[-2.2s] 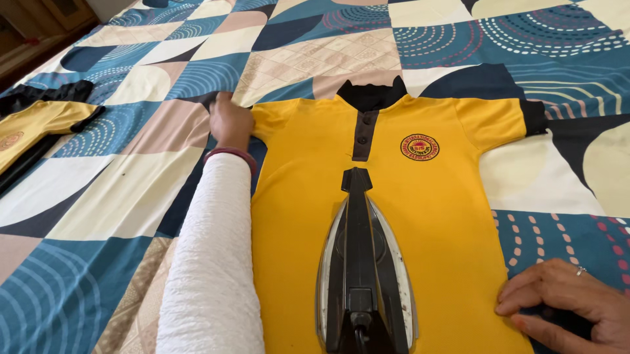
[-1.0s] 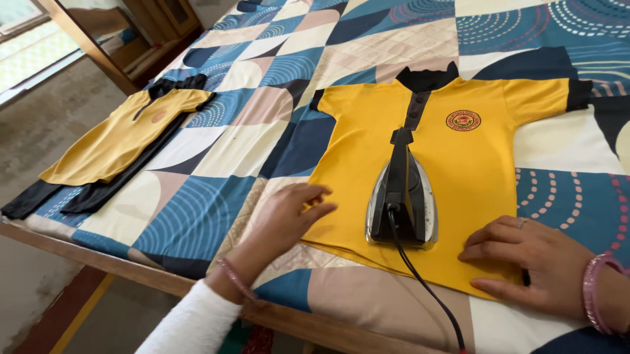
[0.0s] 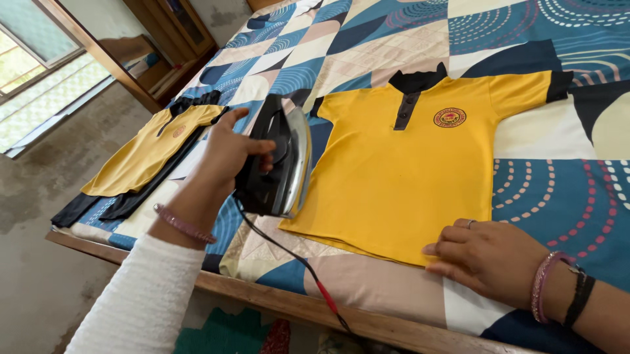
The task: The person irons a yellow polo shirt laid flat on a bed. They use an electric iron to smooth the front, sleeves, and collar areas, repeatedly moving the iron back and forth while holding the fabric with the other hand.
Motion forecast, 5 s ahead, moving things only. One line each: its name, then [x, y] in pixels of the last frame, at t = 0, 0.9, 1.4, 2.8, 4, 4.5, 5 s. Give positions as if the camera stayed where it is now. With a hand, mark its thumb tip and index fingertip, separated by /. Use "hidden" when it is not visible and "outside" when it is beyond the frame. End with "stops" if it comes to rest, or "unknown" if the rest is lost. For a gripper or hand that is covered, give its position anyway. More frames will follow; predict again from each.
black and silver electric iron: [278, 162] [276, 173] [281, 176] [277, 183] [375, 184] stops
yellow polo shirt with black collar: [399, 169] [396, 171] [399, 172] [398, 169] [406, 178] [411, 180] [406, 177]
left hand: [271, 145]/[248, 111] [271, 159]/[258, 128] [276, 161]/[266, 131] [273, 168]/[267, 141] [335, 126]/[323, 134] [333, 107]/[326, 117] [316, 96]/[305, 86]
right hand: [436, 272]/[430, 255] [438, 272]/[429, 256] [414, 271]/[413, 254] [420, 266]/[416, 258] [430, 265]/[434, 263] stops

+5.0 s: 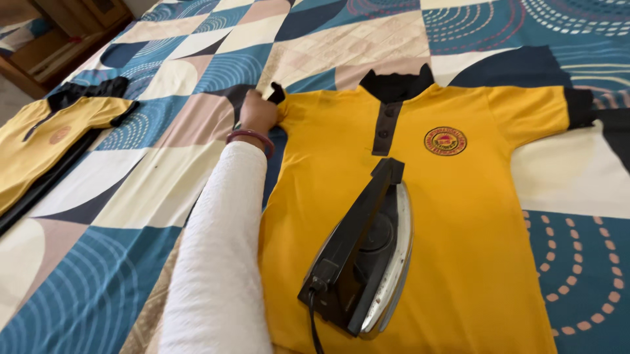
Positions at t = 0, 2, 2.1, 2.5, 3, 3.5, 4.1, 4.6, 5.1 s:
black and silver electric iron: [364, 254] [364, 254] [364, 254] [381, 235] [348, 245] [340, 177] [291, 232] [314, 169] [266, 235]
left hand: [278, 107]/[264, 92] [283, 94]/[277, 85] [301, 103]/[310, 102] [384, 226]/[386, 168] [355, 233]/[350, 177] [344, 163]/[339, 128] [292, 223]/[286, 174] [307, 143]/[305, 130] [259, 229]/[255, 181]

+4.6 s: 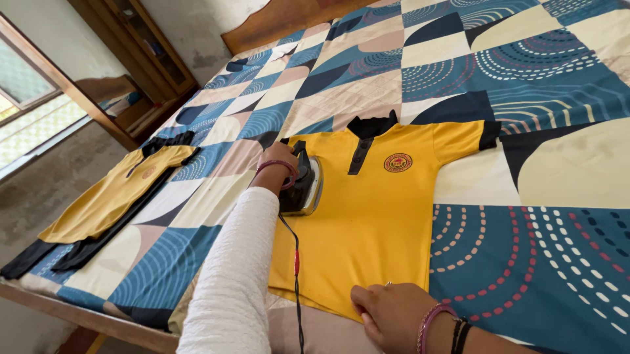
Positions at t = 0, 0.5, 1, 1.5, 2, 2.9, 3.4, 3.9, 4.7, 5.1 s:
black and silver electric iron: [302, 182] [266, 224] [296, 193] [301, 198] [318, 229] [314, 229] [308, 228] [320, 236] [311, 248] [342, 220]
left hand: [293, 164]/[293, 156] [258, 218]/[257, 189] [291, 185]/[291, 157] [295, 191]/[297, 163] [313, 222]/[321, 190] [300, 231]/[308, 194] [288, 233]/[296, 197] [294, 232]/[306, 204] [280, 240]/[298, 216] [309, 209]/[321, 193]
right hand: [366, 317]/[364, 309] [355, 327]/[356, 307] [352, 333]/[342, 298] [348, 333]/[334, 295] [350, 335]/[339, 297] [402, 280]/[398, 252] [403, 303]/[389, 254] [413, 311]/[390, 258] [417, 316]/[385, 255] [416, 316]/[379, 251]

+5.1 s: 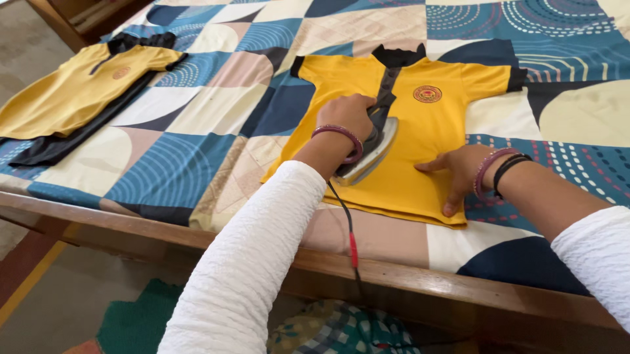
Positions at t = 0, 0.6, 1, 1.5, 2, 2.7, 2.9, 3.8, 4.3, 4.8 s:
black and silver electric iron: [370, 143] [330, 160] [340, 146] [282, 167] [370, 195] [334, 171] [380, 184] [360, 170] [370, 172] [391, 157]
left hand: [364, 115]/[374, 102] [323, 131]/[333, 117] [334, 118]/[342, 106] [268, 138]/[277, 122] [356, 172]/[374, 148] [318, 148]/[331, 124] [363, 157]/[384, 135] [346, 151]/[364, 130] [360, 158]/[375, 130] [379, 135]/[397, 114]
right hand: [453, 217]/[417, 166] [451, 218]/[417, 169] [452, 219]/[418, 166] [448, 215]/[430, 192] [470, 264]/[451, 225] [460, 268]/[451, 220] [460, 267]/[451, 222] [449, 188]/[442, 196] [448, 208]/[454, 217] [453, 209]/[469, 222]

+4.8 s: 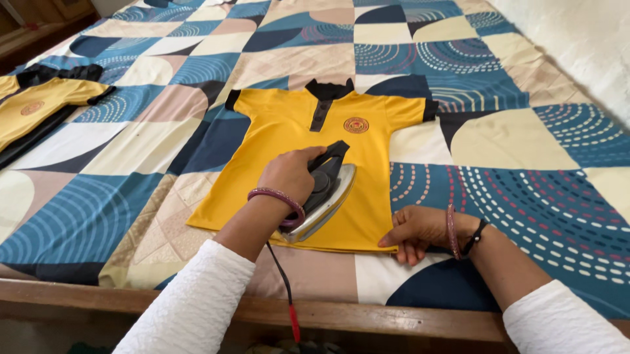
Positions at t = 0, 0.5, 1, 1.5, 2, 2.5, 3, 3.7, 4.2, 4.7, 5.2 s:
black and silver electric iron: [320, 193] [324, 193] [323, 207] [357, 179] [330, 198] [391, 139] [350, 191] [361, 129] [334, 165] [269, 172] [266, 158]
left hand: [306, 171]/[323, 149] [312, 173]/[327, 150] [310, 195]/[327, 163] [346, 157]/[361, 137] [320, 188]/[336, 155] [384, 116]/[393, 101] [339, 177]/[354, 144] [354, 103]/[360, 90] [326, 144]/[333, 123] [255, 149]/[264, 129] [252, 138]/[259, 119]
right hand: [382, 242]/[398, 254] [383, 242]/[399, 255] [383, 245]/[401, 259] [385, 243]/[400, 256] [383, 246]/[393, 266] [383, 241]/[392, 260] [386, 245]/[395, 265] [381, 246]/[391, 266] [388, 241]/[397, 261] [367, 232]/[353, 209] [362, 250]/[350, 236]

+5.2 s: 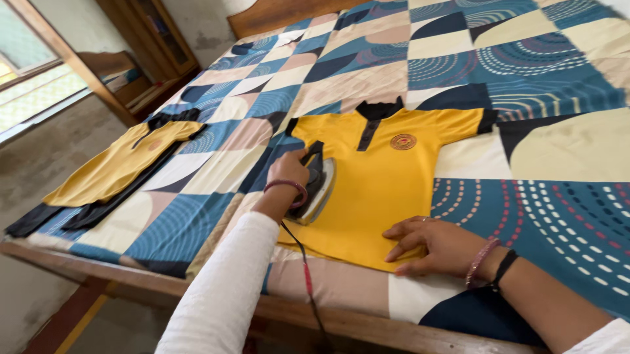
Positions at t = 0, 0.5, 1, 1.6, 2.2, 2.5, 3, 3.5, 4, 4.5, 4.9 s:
black and silver electric iron: [313, 185] [270, 220] [307, 232] [283, 218] [277, 202] [284, 189] [263, 201] [235, 169] [253, 166] [266, 175] [287, 196]
left hand: [300, 168]/[306, 150] [256, 203]/[259, 179] [292, 215]/[302, 187] [271, 202]/[275, 176] [266, 184]/[274, 163] [269, 175]/[282, 156] [247, 182]/[261, 168] [225, 175]/[207, 142] [244, 175]/[228, 149] [254, 181]/[247, 155] [269, 185]/[280, 166]
right hand: [398, 273]/[388, 259] [396, 272]/[392, 264] [400, 256]/[398, 252] [411, 241]/[412, 236] [398, 254]/[402, 245] [356, 262]/[357, 250] [292, 264]/[289, 245] [291, 252]/[300, 246] [291, 252]/[297, 246] [318, 245]/[327, 240] [407, 195]/[418, 185]

